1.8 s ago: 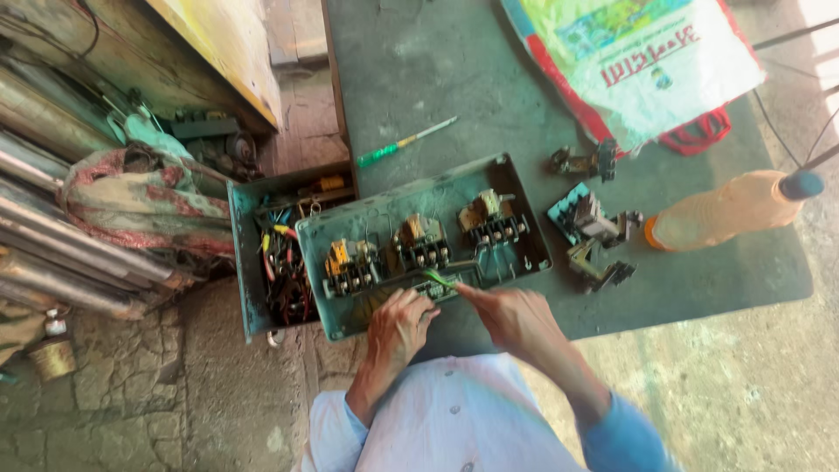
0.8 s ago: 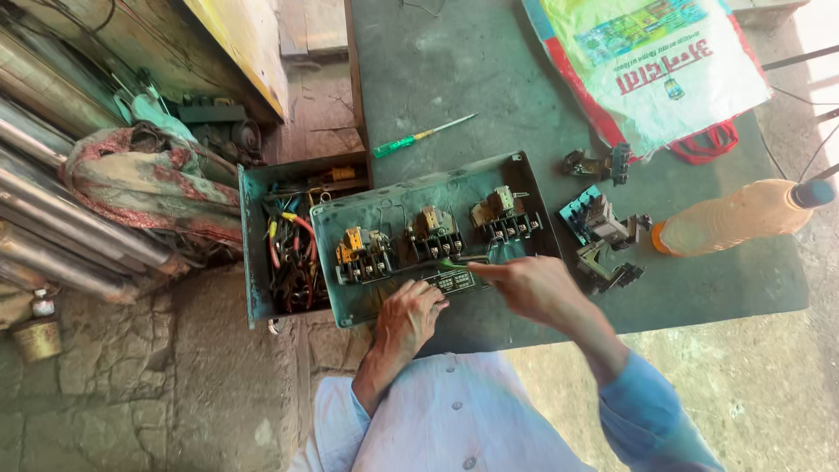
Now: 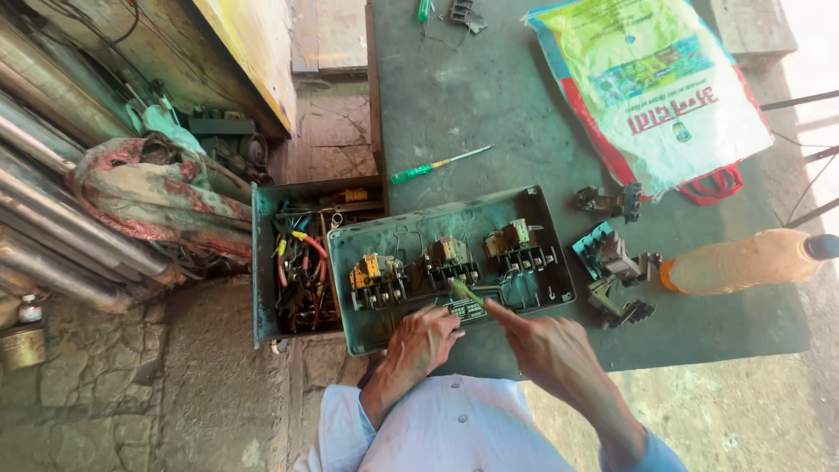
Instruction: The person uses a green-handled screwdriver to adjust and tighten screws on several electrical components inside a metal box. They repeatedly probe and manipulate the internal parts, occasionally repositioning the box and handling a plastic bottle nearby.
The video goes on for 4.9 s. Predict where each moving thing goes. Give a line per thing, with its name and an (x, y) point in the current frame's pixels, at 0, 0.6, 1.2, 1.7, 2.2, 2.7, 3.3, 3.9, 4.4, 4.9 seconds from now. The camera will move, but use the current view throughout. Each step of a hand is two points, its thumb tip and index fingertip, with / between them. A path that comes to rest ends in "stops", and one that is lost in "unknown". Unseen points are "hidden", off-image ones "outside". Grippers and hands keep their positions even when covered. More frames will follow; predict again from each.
green toothbrush: (477, 299) (485, 304) (537, 301) (512, 290) (517, 298) (532, 303) (571, 275) (546, 281) (538, 290) (555, 280)
left hand: (458, 334)/(452, 327) (459, 332)/(454, 291) (458, 326)/(451, 315) (473, 327)/(470, 311) (484, 311)/(482, 272) (484, 309)/(483, 277) (481, 307)/(480, 275) (481, 309)/(480, 280) stops
right hand: (501, 321)/(481, 289) (501, 327)/(488, 293) (547, 321)/(537, 290) (541, 325)/(526, 301) (549, 331)/(521, 295) (558, 322)/(534, 292) (585, 278)/(562, 265) (561, 294)/(544, 280) (563, 297)/(547, 281) (570, 289)/(555, 280)

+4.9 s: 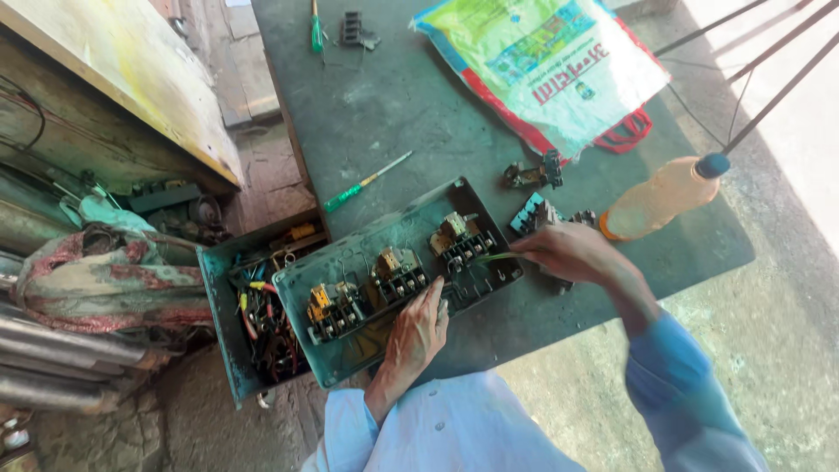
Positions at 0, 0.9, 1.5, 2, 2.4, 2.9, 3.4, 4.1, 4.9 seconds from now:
green toothbrush: (506, 254) (494, 262) (484, 260) (482, 257) (505, 252) (493, 253) (465, 241) (456, 284) (432, 303)
left hand: (445, 303)/(439, 276) (447, 303)/(442, 277) (447, 301)/(440, 276) (445, 299)/(439, 275) (446, 305)/(441, 278) (446, 300)/(438, 275) (420, 313)/(412, 291) (377, 358)/(370, 355) (376, 363)/(369, 359)
right hand: (522, 259)/(507, 254) (517, 267)/(505, 263) (516, 275)/(484, 265) (518, 254)/(502, 256) (536, 256)/(512, 251) (532, 264)/(517, 249) (497, 256)/(482, 242) (470, 288)/(455, 275) (457, 317)/(448, 302)

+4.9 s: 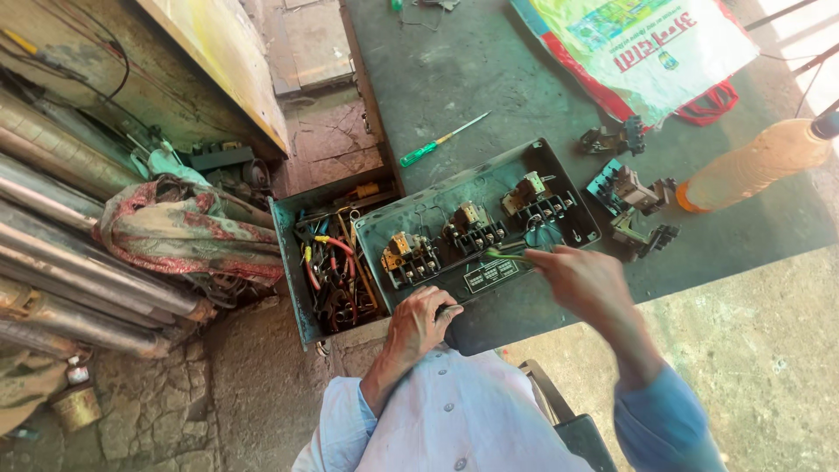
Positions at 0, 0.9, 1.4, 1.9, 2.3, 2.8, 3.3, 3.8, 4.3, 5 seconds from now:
green toothbrush: (516, 257) (509, 276) (487, 249) (492, 246) (481, 204) (489, 240) (456, 230) (453, 227) (458, 221) (457, 220)
metal box with electrical components: (475, 233) (473, 236) (469, 232) (471, 231) (470, 230) (470, 231) (466, 227) stops
right hand: (543, 270)/(532, 256) (506, 304)/(503, 288) (510, 305)/(502, 263) (510, 280)/(499, 248) (508, 251)/(495, 221) (509, 257)/(489, 237) (510, 238)/(470, 228) (476, 227)/(472, 228) (483, 210)/(459, 222) (474, 208)/(462, 216)

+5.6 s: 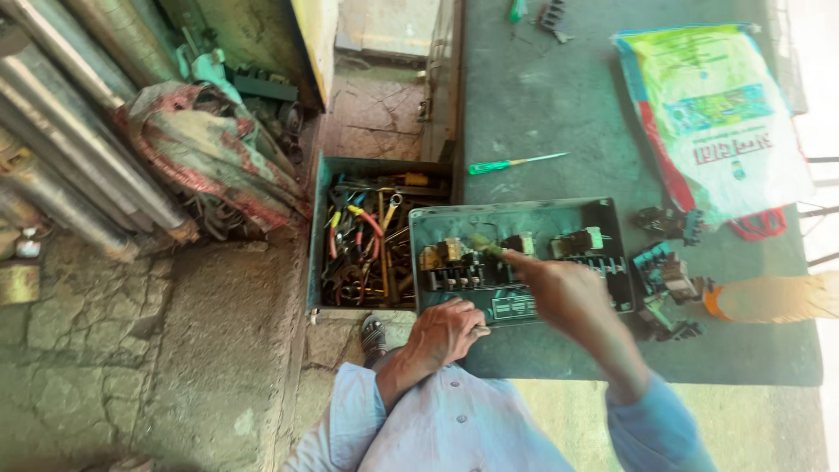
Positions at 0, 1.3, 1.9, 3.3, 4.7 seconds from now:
green toothbrush: (496, 250) (479, 296) (469, 296) (495, 329) (509, 302)
metal box with electrical components: (519, 261) (524, 266) (517, 274) (521, 280) (525, 277)
left hand: (484, 336)/(475, 327) (428, 293)/(439, 266) (423, 295)/(433, 268) stops
right hand: (531, 283)/(507, 255) (510, 333)/(494, 301) (523, 330)/(494, 302) (508, 351)/(491, 321) (525, 318)/(505, 293)

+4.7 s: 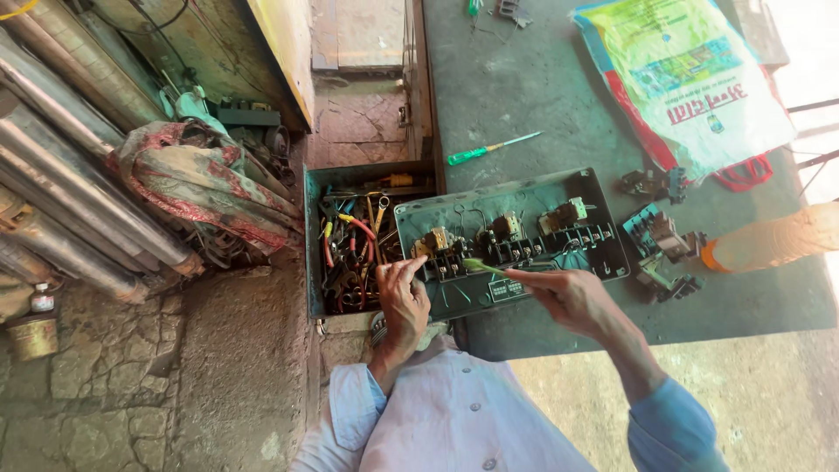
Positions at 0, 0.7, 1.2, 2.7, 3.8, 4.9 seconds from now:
green toothbrush: (497, 270) (473, 276) (464, 283) (471, 276) (531, 332) (529, 324)
metal box with electrical components: (510, 245) (511, 244) (504, 243) (502, 248) (537, 233) (530, 244)
left hand: (413, 280)/(421, 254) (412, 280)/(421, 255) (415, 270)/(421, 252) (406, 209)/(388, 200) (443, 183)/(436, 167) (428, 218)/(415, 192)
right hand: (515, 283)/(491, 263) (503, 294)/(483, 272) (488, 307)/(472, 278) (489, 303)/(481, 276) (545, 350)/(541, 342) (748, 231)/outside

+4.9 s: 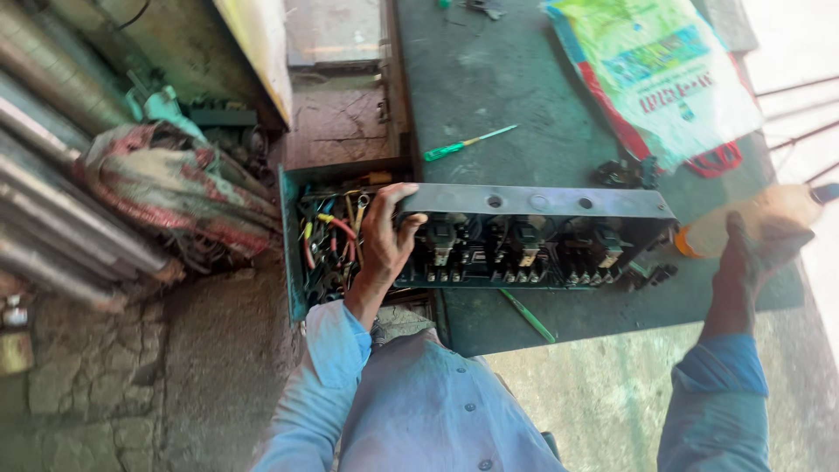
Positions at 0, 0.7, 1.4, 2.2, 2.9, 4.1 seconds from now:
metal box with electrical components: (527, 237) (488, 226) (483, 224) (489, 228) stops
plastic bottle of orange liquid: (758, 220) (527, 249) (491, 283) (492, 282) (514, 274) (517, 254)
left hand: (424, 213)/(411, 187) (400, 177)/(393, 165) stops
right hand: (728, 219)/(817, 217) (552, 279)/(577, 216) (510, 295)/(506, 230) (509, 295)/(494, 228) (524, 287)/(522, 216) (514, 253)/(513, 190)

